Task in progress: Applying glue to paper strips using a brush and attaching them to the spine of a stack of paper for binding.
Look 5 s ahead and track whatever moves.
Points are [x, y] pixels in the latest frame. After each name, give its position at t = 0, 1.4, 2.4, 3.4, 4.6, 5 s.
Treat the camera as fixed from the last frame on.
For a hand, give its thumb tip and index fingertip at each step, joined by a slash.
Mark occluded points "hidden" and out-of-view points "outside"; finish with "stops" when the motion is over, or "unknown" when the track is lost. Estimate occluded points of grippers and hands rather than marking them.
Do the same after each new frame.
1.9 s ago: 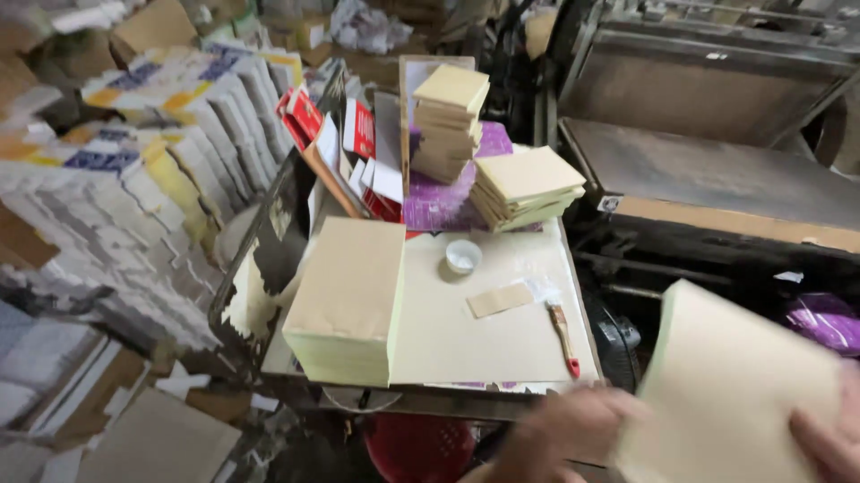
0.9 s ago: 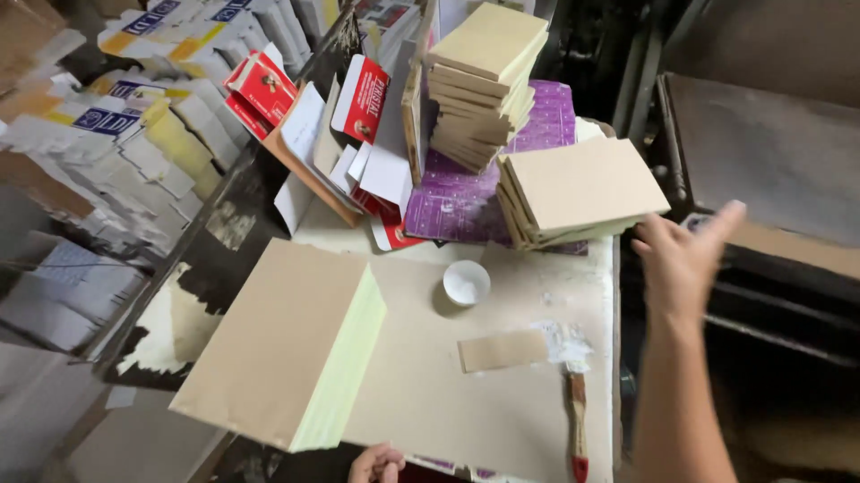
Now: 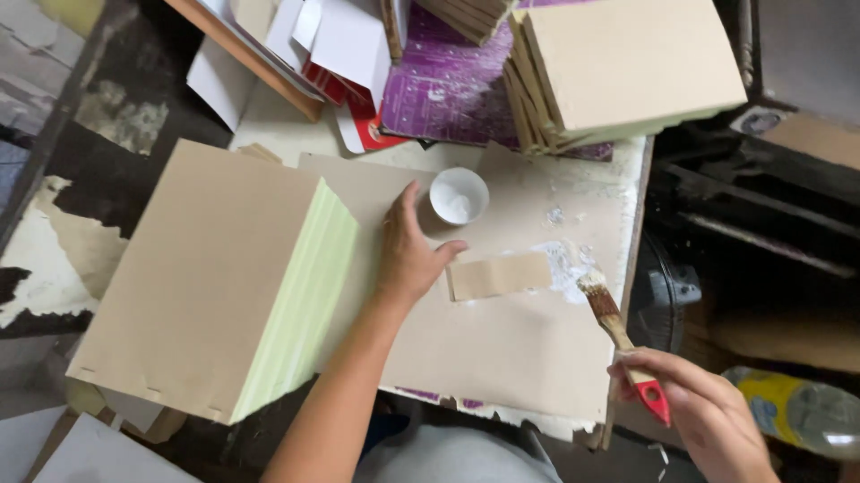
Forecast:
wooden glue brush with red tip: [622, 342] [468, 185] [516, 201] [540, 262] [526, 290] [555, 280]
left hand: [464, 246]/[412, 184] [453, 221]/[414, 160] [454, 233]/[412, 167] [450, 290]/[458, 271] [452, 285]/[458, 271] [453, 284]/[459, 271]
right hand: [659, 389]/[627, 358] [462, 186]/[473, 180] [558, 182]/[535, 204] [540, 259]/[545, 257] [536, 285]/[536, 282] [560, 280]/[561, 278]

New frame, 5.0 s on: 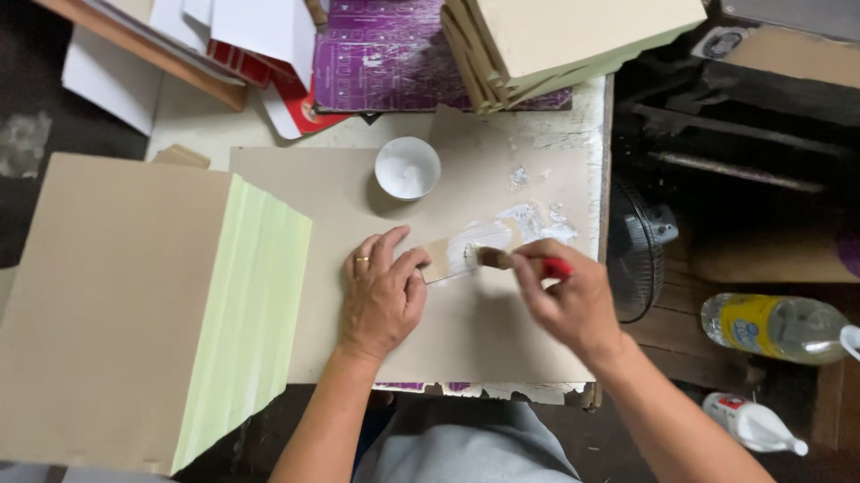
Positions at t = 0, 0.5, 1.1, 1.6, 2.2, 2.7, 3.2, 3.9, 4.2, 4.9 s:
wooden glue brush with red tip: [521, 262] [586, 245] [562, 219] [592, 252] [579, 214] [519, 221] [444, 130] [409, 136] [451, 116] [548, 192]
left hand: [416, 278]/[421, 263] [417, 275]/[422, 260] [418, 272]/[422, 259] [422, 272]/[424, 259] [421, 269]/[421, 257] [418, 265]/[415, 257] [423, 195]/[359, 126] [403, 177]/[357, 118] [414, 189]/[352, 117] [376, 242]/[336, 207]
right hand: [527, 260]/[529, 258] [574, 239]/[575, 239] [562, 212]/[563, 211] [582, 250]/[584, 248] [563, 215]/[566, 216] [533, 218]/[533, 216] [436, 127]/[445, 126] [396, 144]/[401, 136] [452, 92]/[453, 114] [565, 170]/[553, 178]

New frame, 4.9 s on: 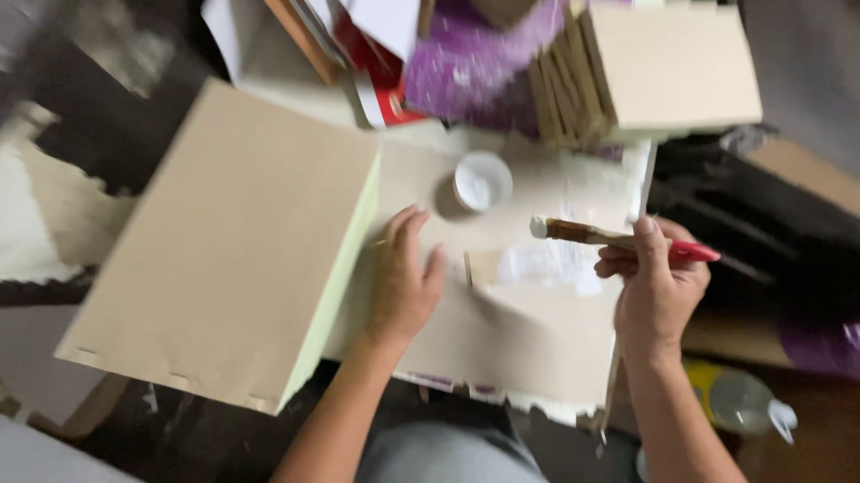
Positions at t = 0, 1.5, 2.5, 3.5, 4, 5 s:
wooden glue brush with red tip: [622, 241] [478, 274] [525, 302] [685, 344] [711, 379] [730, 389]
left hand: [446, 252]/[421, 211] [424, 295]/[415, 257] [437, 293]/[422, 251] [455, 298]/[449, 259] [474, 295]/[475, 249] [477, 281]/[470, 244]
right hand: [645, 226]/[627, 230] [514, 248]/[516, 253] [532, 286]/[528, 287] [650, 346]/[648, 321] [610, 386]/[627, 357] [552, 305]/[555, 267]

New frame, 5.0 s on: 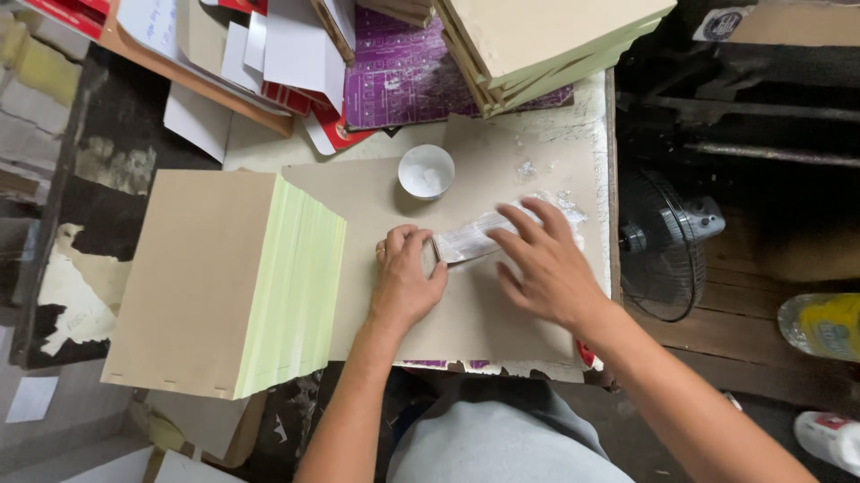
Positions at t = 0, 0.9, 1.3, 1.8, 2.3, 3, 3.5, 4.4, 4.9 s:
brown paper strip: [481, 237] [481, 237] [481, 237] [481, 237] [481, 237] [465, 254] [493, 237] [518, 233] [521, 230]
left hand: [443, 267]/[427, 234] [436, 261]/[420, 233] [437, 263]/[422, 234] [442, 270]/[433, 226] [431, 266]/[444, 242] [429, 270]/[438, 250] [466, 257]/[480, 222] [481, 253]/[487, 234] [482, 249]/[489, 224]
right hand: [505, 271]/[494, 233] [464, 262]/[449, 220] [464, 265]/[456, 225] [469, 252]/[468, 232] [475, 250]/[457, 223] [479, 252]/[468, 242] [500, 244]/[483, 228] [535, 239]/[520, 219] [504, 247]/[516, 240]

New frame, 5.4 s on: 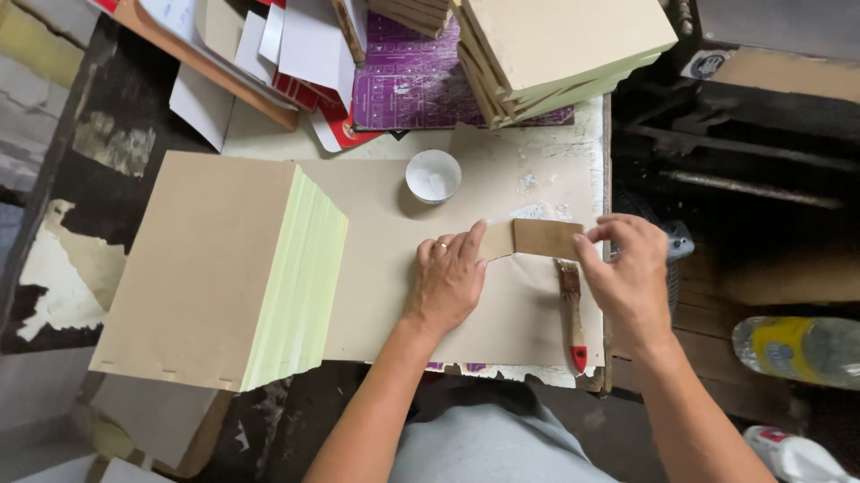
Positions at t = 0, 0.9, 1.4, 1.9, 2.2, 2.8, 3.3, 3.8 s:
brown paper strip: [547, 239] [618, 264] [629, 269] [354, 412] [422, 389] [413, 433] [388, 431] [376, 443]
left hand: [484, 266]/[480, 221] [571, 280]/[585, 248] [565, 289]/[572, 281] [303, 479]/[323, 435] [183, 445]/[213, 436] [176, 410]/[196, 414] [146, 388]/[175, 399] [138, 372]/[167, 393]
right hand: [579, 242]/[588, 245] [662, 259]/[681, 246] [701, 268]/[712, 253] unknown

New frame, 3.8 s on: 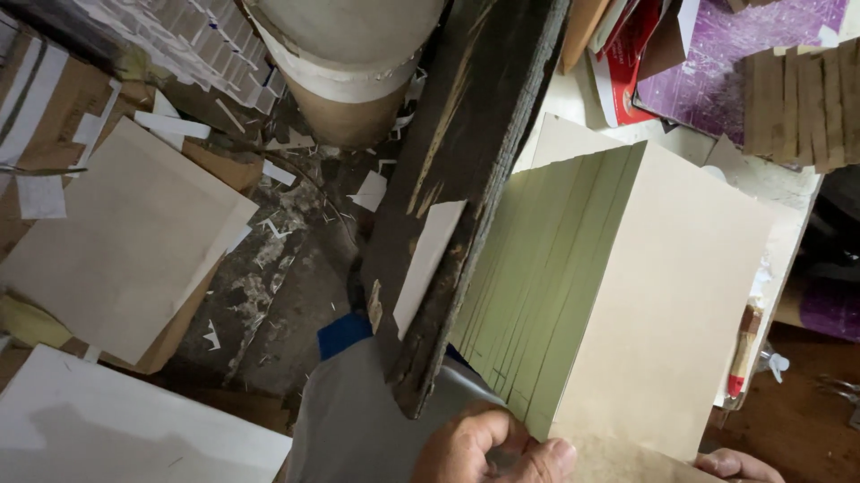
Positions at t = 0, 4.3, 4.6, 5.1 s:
brown paper strip: [632, 464] outside stops
right hand: [842, 444]/[828, 444] outside outside outside

